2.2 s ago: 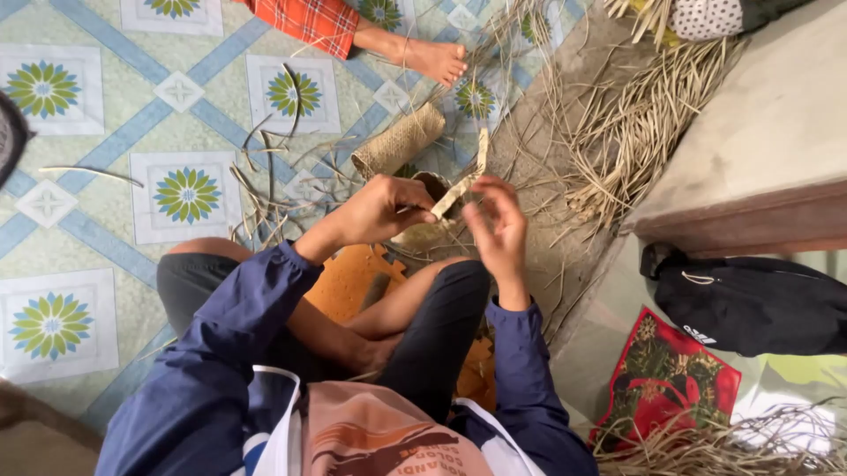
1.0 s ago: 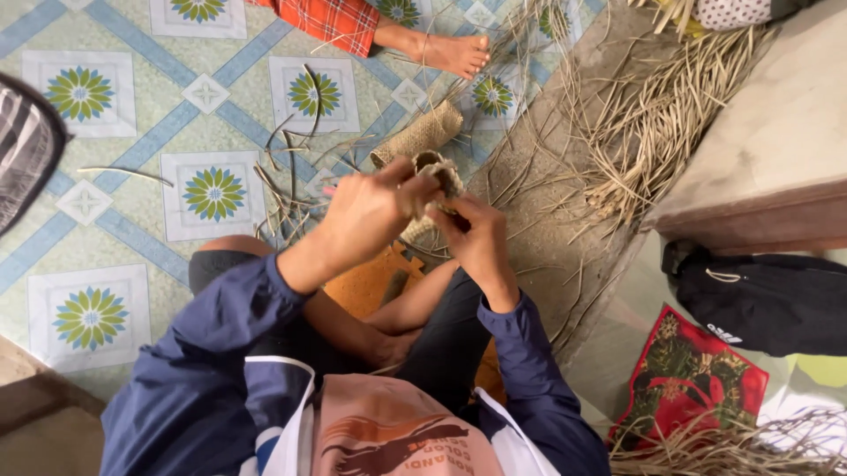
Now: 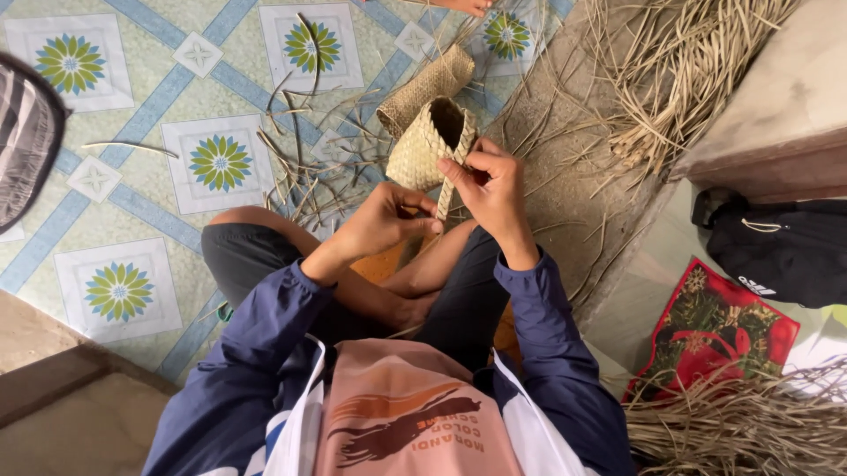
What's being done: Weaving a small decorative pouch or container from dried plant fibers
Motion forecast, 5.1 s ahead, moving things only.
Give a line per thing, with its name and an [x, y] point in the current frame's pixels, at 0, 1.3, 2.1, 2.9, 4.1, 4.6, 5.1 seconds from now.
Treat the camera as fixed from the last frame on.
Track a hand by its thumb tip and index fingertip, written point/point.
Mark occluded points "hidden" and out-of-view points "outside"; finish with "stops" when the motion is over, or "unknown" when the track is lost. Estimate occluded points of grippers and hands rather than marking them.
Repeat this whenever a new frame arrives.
small woven pouch with braided handle: [429, 145] [416, 217] [404, 223] [419, 213] [403, 205] [408, 204] [427, 169]
left hand: [440, 228]/[442, 219] [423, 215]/[424, 214] [415, 238]/[418, 234] [419, 235]/[418, 231] [410, 206]/[406, 200] [411, 202]/[409, 196] [409, 192]/[404, 188]
right hand: [436, 162]/[470, 192] [430, 218]/[433, 211] [420, 242]/[426, 235] [419, 244]/[426, 228] [422, 198]/[420, 192] [422, 200]/[420, 198] [428, 195]/[424, 186]

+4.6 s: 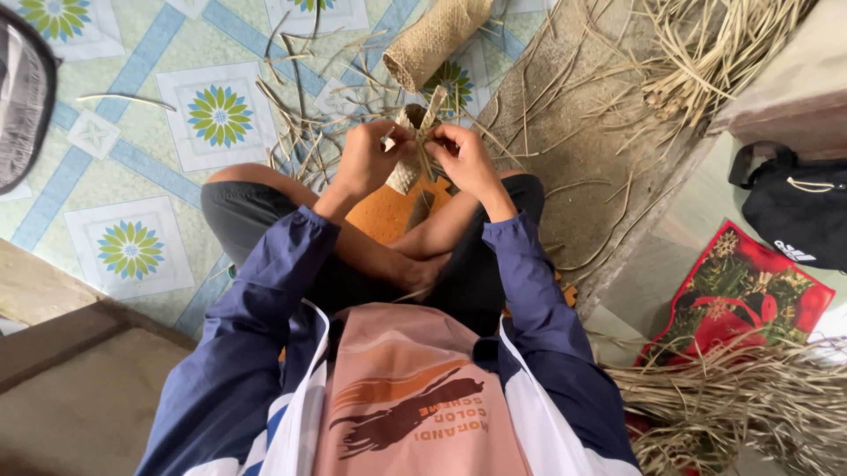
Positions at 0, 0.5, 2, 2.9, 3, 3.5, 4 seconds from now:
small woven pouch with braided handle: [410, 148] [429, 108] [415, 60] [414, 94] [413, 92] [414, 128] [438, 161]
thin pink weaving tool: hidden hidden [322, 101] [336, 123] [339, 121] [353, 151] [367, 183]
left hand: [414, 146]/[412, 139] [409, 134]/[404, 130] [409, 100]/[411, 100] [415, 131]/[425, 132] [421, 129]/[429, 133] [400, 126]/[397, 120] [431, 148]/[426, 141]
right hand: [425, 144]/[424, 142] [429, 138]/[425, 128] [441, 93]/[444, 106] [459, 95]/[446, 119] [463, 82]/[438, 117] [550, 130]/[497, 84] unknown

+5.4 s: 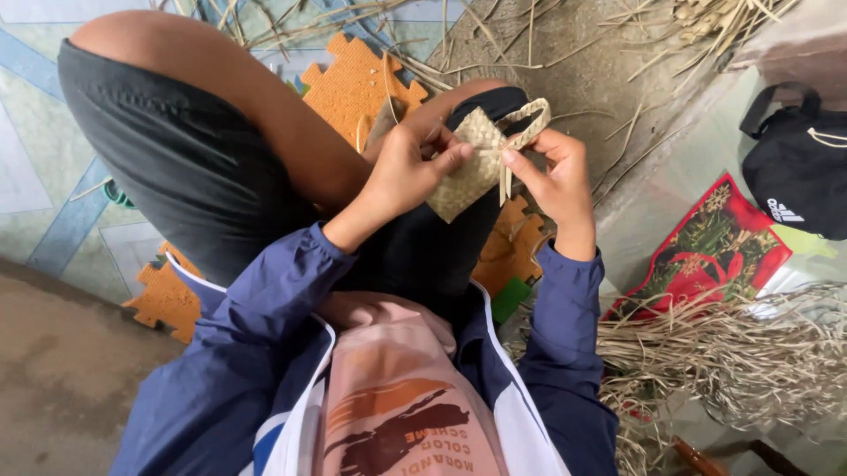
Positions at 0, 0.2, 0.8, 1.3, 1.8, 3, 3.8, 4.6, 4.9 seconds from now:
small woven pouch with braided handle: [471, 165] [472, 174] [477, 174] [484, 178] [478, 179] [474, 180] [520, 167] [517, 132] [521, 132]
left hand: [467, 152]/[458, 159] [468, 142]/[460, 152] [468, 147]/[467, 163] [476, 154]/[465, 167] [480, 152]/[470, 164] [453, 165]/[455, 175] [479, 204]/[480, 178] [494, 160]/[502, 156] [501, 160]/[501, 155]
right hand: [507, 159]/[505, 147] [507, 153]/[505, 134] [519, 142]/[509, 140] [540, 131]/[503, 130] [508, 157]/[506, 135] [513, 154]/[510, 148] [500, 198]/[526, 189] [500, 174]/[531, 160] [514, 167]/[524, 172]

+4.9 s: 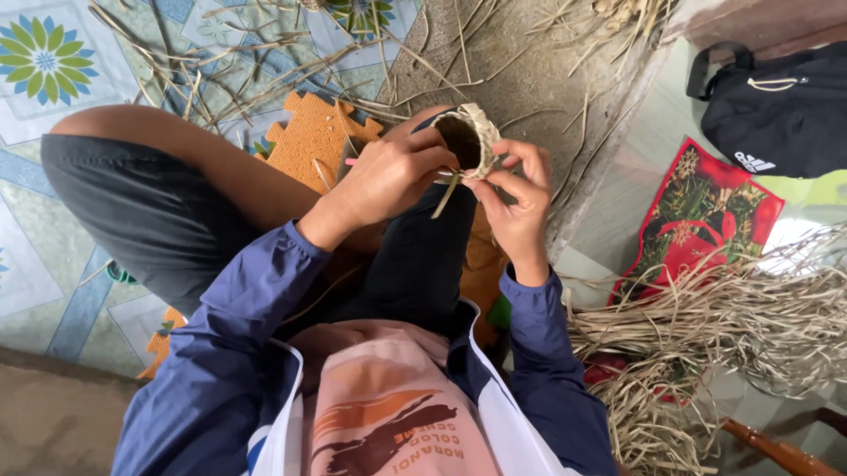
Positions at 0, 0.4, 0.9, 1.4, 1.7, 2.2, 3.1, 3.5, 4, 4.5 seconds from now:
small woven pouch with braided handle: [461, 143] [462, 139] [461, 136] [462, 140] [465, 141] [458, 138] [446, 168] [438, 175] [437, 174] [464, 159]
thin pink weaving tool: [352, 161] [349, 155] [358, 156] [359, 146] [365, 151] [362, 148] [438, 165] [423, 152] [424, 152] [390, 167]
left hand: [451, 171]/[450, 166] [450, 161]/[447, 161] [454, 173]/[450, 159] [449, 169]/[448, 163] [455, 174]/[450, 164] [458, 183]/[454, 164] [444, 177]/[436, 167] [445, 167]/[440, 167] [447, 172]/[441, 168] [385, 167]/[384, 159]
right hand: [462, 174]/[472, 176] [465, 173]/[469, 170] [462, 171]/[471, 167] [467, 182]/[481, 167] [466, 178]/[472, 174] [450, 185]/[479, 151] [450, 181]/[469, 181] [458, 171]/[464, 179] [459, 170]/[461, 175] [459, 189]/[461, 190]

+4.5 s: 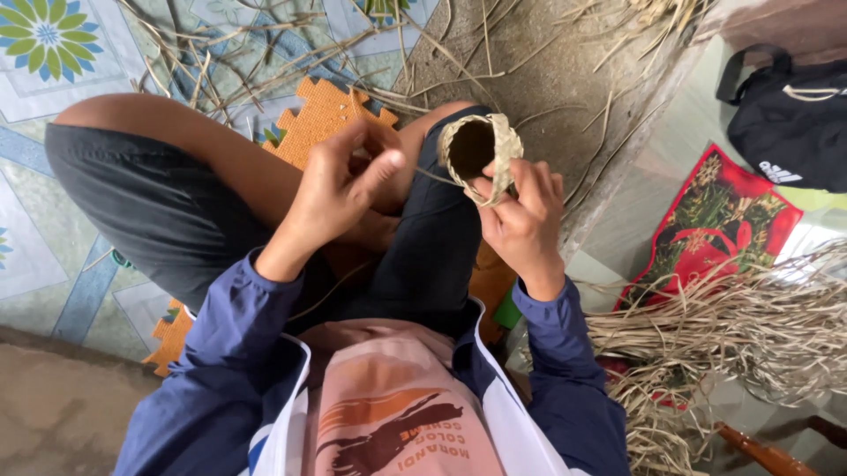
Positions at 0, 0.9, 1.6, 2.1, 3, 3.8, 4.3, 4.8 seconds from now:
small woven pouch with braided handle: [478, 153] [446, 161] [449, 183] [429, 222] [439, 228] stops
thin pink weaving tool: [401, 159] [316, 194] [339, 168] [342, 195] hidden hidden hidden hidden
left hand: [398, 160]/[396, 151] [426, 182]/[436, 190] [440, 184]/[439, 190] [428, 214]/[439, 192] [440, 226]/[435, 188] [428, 227]/[433, 222] stops
right hand: [471, 184]/[473, 185] [469, 196]/[476, 196] [474, 206]/[487, 214] [458, 214]/[457, 210] [455, 218]/[463, 216] [497, 189]/[504, 193] [494, 196]/[504, 198] [468, 210]/[484, 205]

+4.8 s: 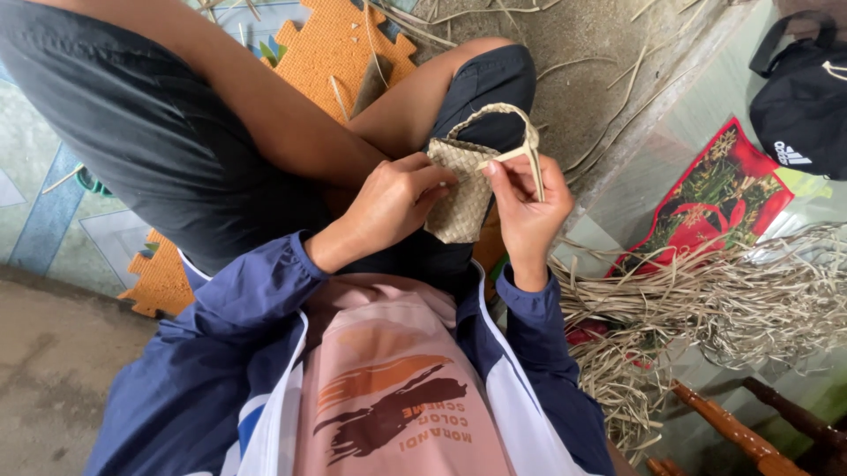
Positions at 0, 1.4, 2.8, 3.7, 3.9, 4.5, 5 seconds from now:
small woven pouch with braided handle: [459, 189] [458, 188] [451, 186] [487, 22] [461, 35] [476, 47] [459, 60]
left hand: [444, 189]/[455, 180] [451, 182]/[449, 178] [454, 165]/[453, 162] [470, 56]/[461, 34] [443, 41]/[431, 34] [411, 40]/[410, 36] [449, 44]/[442, 34]
right hand: [490, 166]/[510, 162] [487, 168]/[500, 168] [474, 173]/[483, 159] [494, 67]/[510, 41] [496, 64]/[504, 41] [516, 59]/[524, 57] [488, 63]/[506, 43]

